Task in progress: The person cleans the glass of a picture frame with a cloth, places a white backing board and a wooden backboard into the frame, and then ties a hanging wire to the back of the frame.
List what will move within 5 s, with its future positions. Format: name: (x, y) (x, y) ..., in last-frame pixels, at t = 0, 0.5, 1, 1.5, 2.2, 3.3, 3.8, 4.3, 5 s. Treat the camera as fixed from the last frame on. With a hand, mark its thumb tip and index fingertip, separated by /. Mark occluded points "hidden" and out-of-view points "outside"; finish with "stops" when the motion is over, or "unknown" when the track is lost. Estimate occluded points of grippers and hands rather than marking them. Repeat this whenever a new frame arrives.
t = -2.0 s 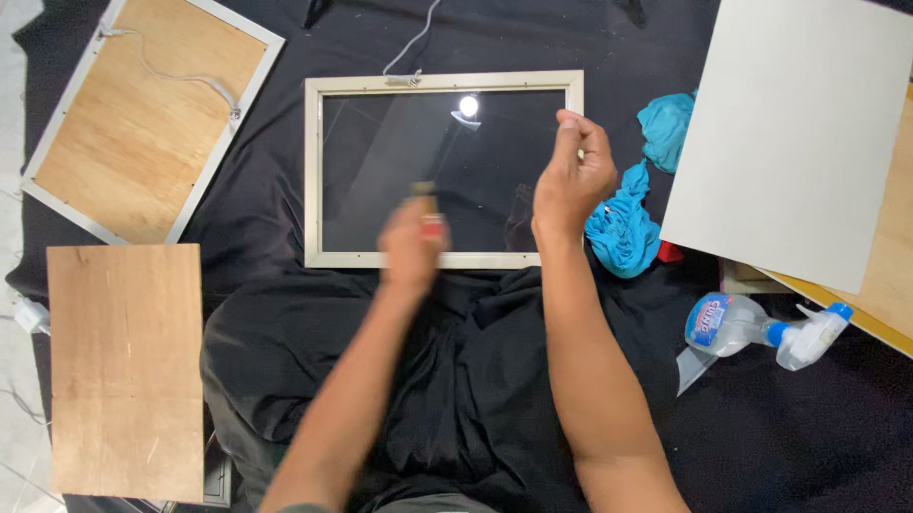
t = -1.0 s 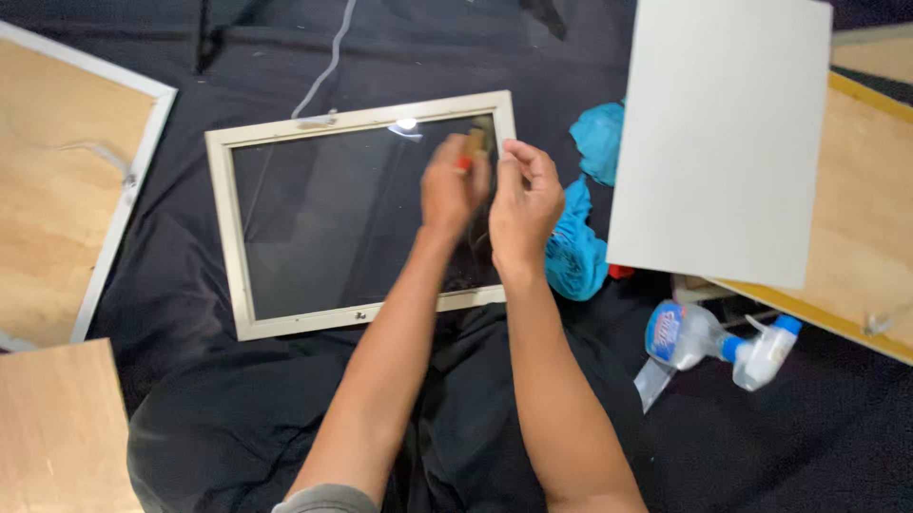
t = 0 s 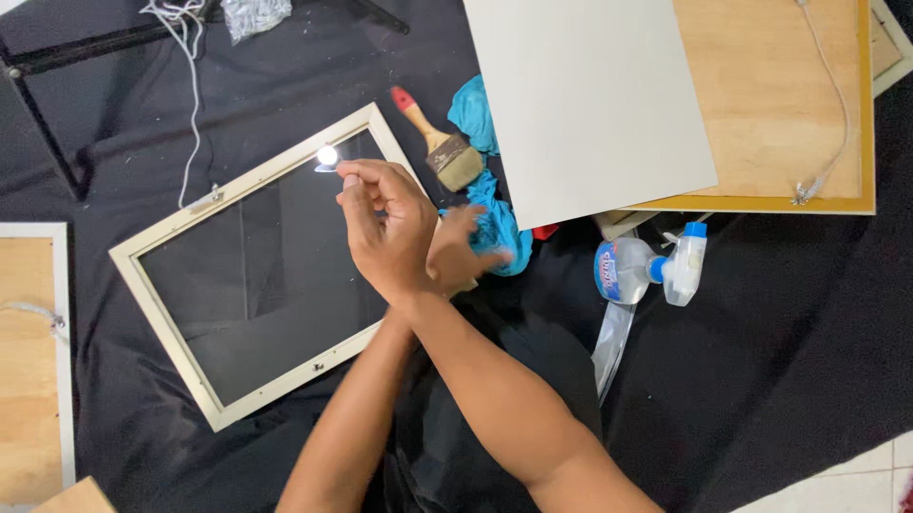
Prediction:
blue cleaning cloth: (498, 231) (376, 277) (310, 376) (312, 420) (393, 269) (284, 256) (141, 246) (204, 225) (178, 302)
left hand: (500, 246)/(475, 212) (330, 260)/(360, 247) (283, 375)/(296, 361) (271, 402)/(282, 389) (155, 344)/(117, 334) (199, 318)/(178, 320) (190, 318)/(167, 314) (190, 320)/(170, 317) (186, 326)/(166, 327)
right hand: (352, 178)/(344, 169) (332, 225)/(336, 191) (318, 353)/(304, 348) (319, 424)/(310, 393) (381, 248)/(409, 243) (291, 268)/(295, 262) (156, 255)/(123, 238) (220, 239)/(197, 221) (205, 315)/(173, 302)

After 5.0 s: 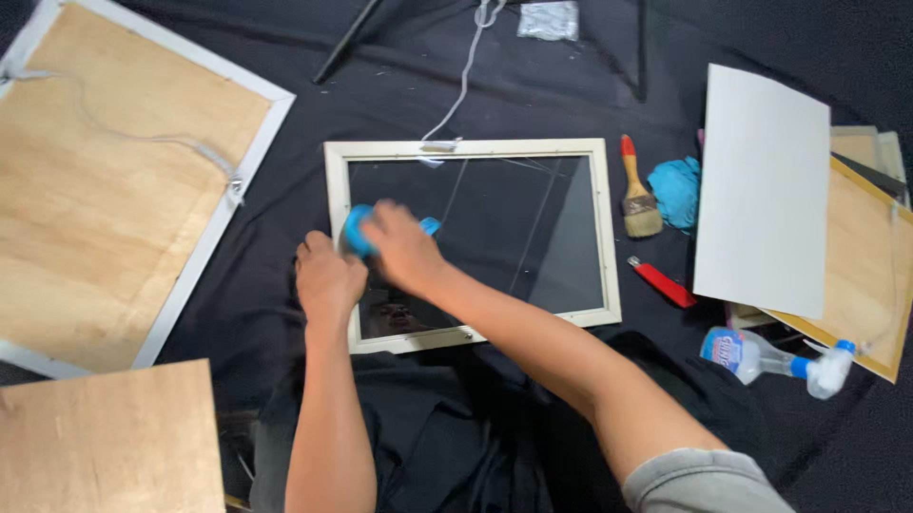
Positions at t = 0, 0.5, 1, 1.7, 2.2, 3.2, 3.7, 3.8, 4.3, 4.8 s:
blue cleaning cloth: (367, 229) (495, 239) (646, 284) (699, 347) stops
white backing sheet: (765, 192) (765, 192) (765, 192) (779, 179) (781, 182) (766, 197) (740, 123) (658, 134) (475, 240) (472, 234)
left hand: (349, 253)/(326, 245) (349, 254)/(325, 244) (353, 244)/(325, 233) (359, 302)/(333, 286) (354, 290)/(325, 278) (349, 292)/(317, 282) (346, 285)/(318, 277) (340, 281)/(318, 274) (331, 280)/(349, 268) (358, 298)/(341, 274)
right hand: (381, 252)/(368, 227) (494, 251)/(497, 230) (632, 270)/(635, 250) (730, 234)/(730, 269) (747, 258)/(716, 264) (748, 259)/(741, 245) (709, 232)/(705, 217) (679, 238)/(678, 218) (587, 270)/(583, 264) (605, 265)/(600, 244)

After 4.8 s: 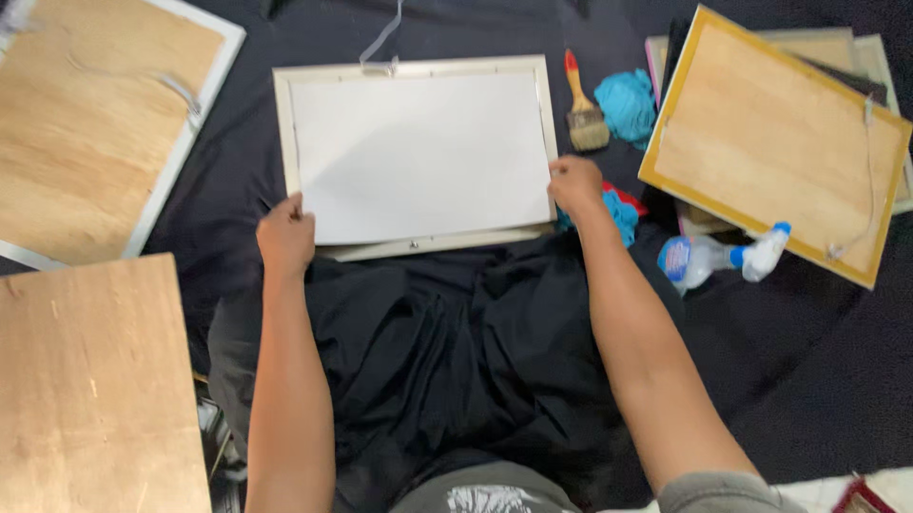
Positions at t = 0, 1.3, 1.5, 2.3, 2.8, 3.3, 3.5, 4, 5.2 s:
white backing sheet: (421, 157) (426, 142) (427, 145) (420, 137) (420, 137) (420, 137) (420, 137) (420, 137) hidden
brown plywood backboard: (88, 399) (88, 399) (88, 399) (88, 399) (84, 401) (6, 442) outside (298, 140) (428, 112)
left hand: (310, 212)/(296, 192) (314, 213)/(272, 212) (315, 214)/(275, 213) (171, 226)/(196, 222) (128, 342)/(149, 309) (104, 366)/(112, 345) (167, 342)/(146, 319) (407, 246)/(406, 230) (300, 187)/(289, 173)
right hand: (552, 180)/(549, 162) (529, 203)/(558, 171) (531, 203)/(558, 171) (523, 182)/(552, 160) (522, 175)/(548, 157) (521, 167)/(542, 153) (516, 152)/(529, 144) (504, 173)/(486, 151) (563, 133)/(558, 127)

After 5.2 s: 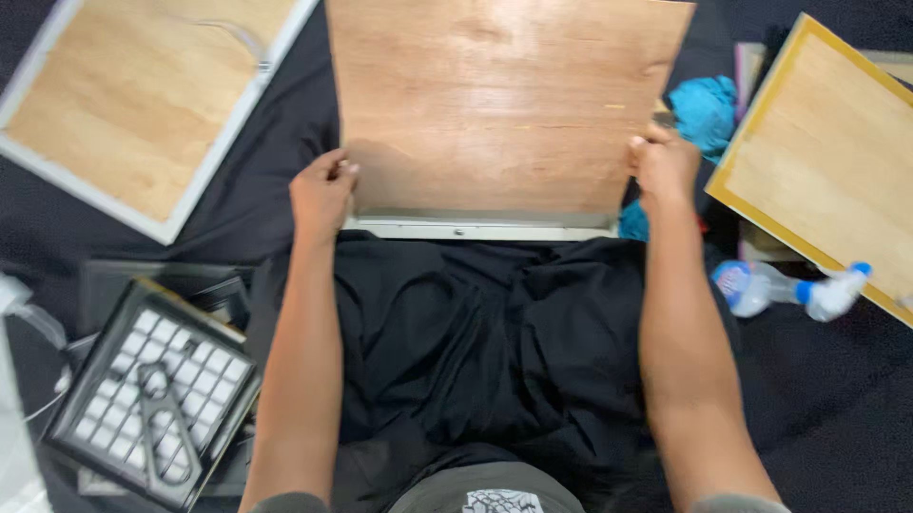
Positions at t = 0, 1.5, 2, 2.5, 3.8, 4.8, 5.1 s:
brown plywood backboard: (496, 103) (484, 147) (481, 146) (481, 136) (475, 132) stops
left hand: (355, 165)/(345, 149) (372, 199)/(355, 170) (377, 203)/(345, 164) (370, 183)/(338, 187) (359, 122)/(347, 108) (354, 90)/(332, 67) (353, 88)/(342, 72)
right hand: (633, 140)/(628, 132) (594, 179)/(602, 177) (582, 187)/(614, 150) (568, 194)/(615, 155) (575, 181)/(620, 151) stops

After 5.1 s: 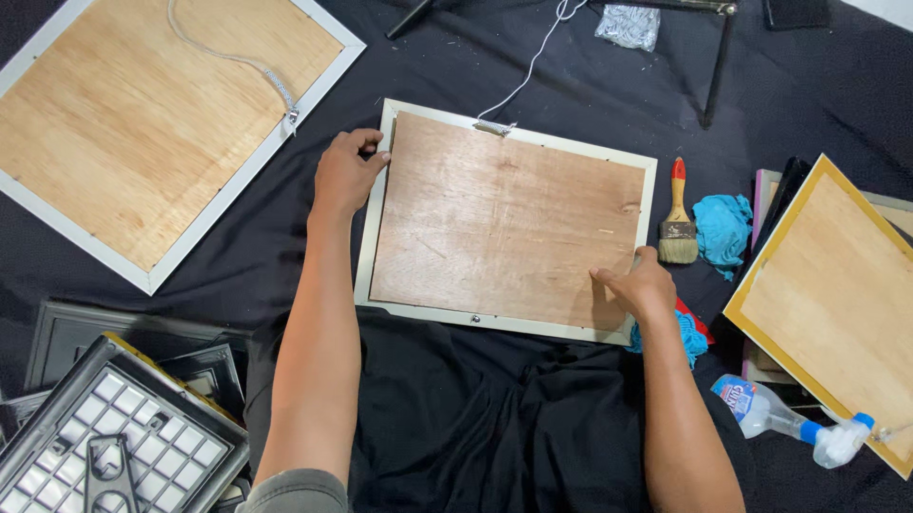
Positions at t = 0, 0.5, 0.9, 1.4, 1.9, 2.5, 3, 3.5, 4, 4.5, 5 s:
brown plywood backboard: (506, 219) (508, 228) (510, 239) (508, 241) (506, 240) (511, 241) (514, 231) (513, 225) (519, 224) stops
left hand: (387, 155)/(378, 136) (389, 166)/(391, 137) (388, 166)/(381, 137) (389, 168)/(381, 136) (390, 164)/(385, 138) (385, 168)/(385, 147) (404, 181)/(389, 140) (394, 225)/(376, 219) (395, 248)/(371, 234) (379, 255)/(372, 232) (396, 291)/(382, 243)
right hand: (593, 275)/(642, 253) (592, 277)/(641, 256) (590, 278)/(636, 262) (591, 279)/(636, 261) (591, 278)/(637, 261) (592, 277)/(639, 260) (590, 275)/(635, 243) (591, 271)/(638, 239) (589, 268)/(628, 244) (587, 265)/(626, 243) (565, 298)/(611, 248)

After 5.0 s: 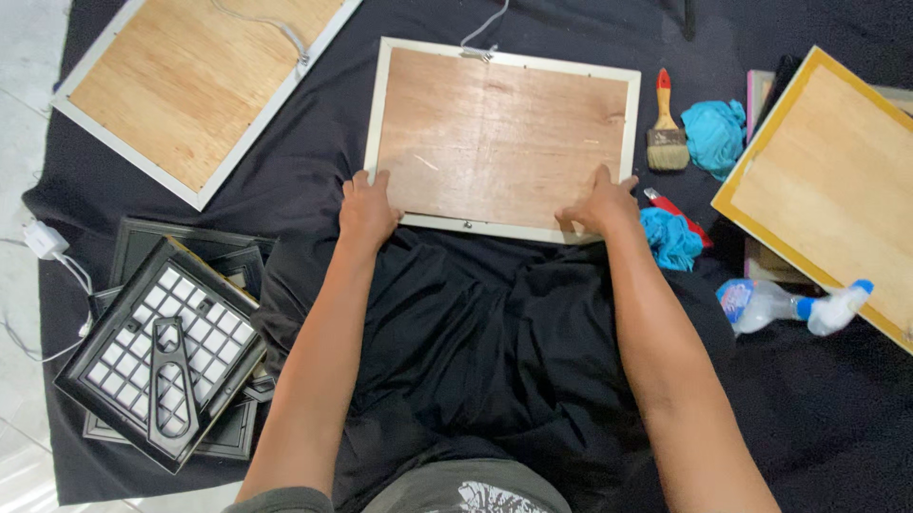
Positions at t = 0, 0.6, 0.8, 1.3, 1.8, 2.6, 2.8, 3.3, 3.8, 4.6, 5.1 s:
left hand: (399, 215)/(384, 172) (416, 196)/(396, 167) (436, 196)/(413, 153) (441, 158)/(414, 135) (459, 140)/(429, 90) (459, 125)/(425, 74) (467, 126)/(427, 80) (472, 138)/(431, 82) (487, 221)/(458, 156) stops
right hand: (559, 216)/(604, 166) (554, 220)/(584, 190) (557, 222)/(587, 187) (533, 220)/(563, 168) (533, 223)/(561, 178) (532, 205)/(578, 155) (530, 207)/(578, 155) (524, 227)/(580, 162) (525, 220)/(576, 156) (563, 209)/(566, 211) (573, 174)/(591, 158)

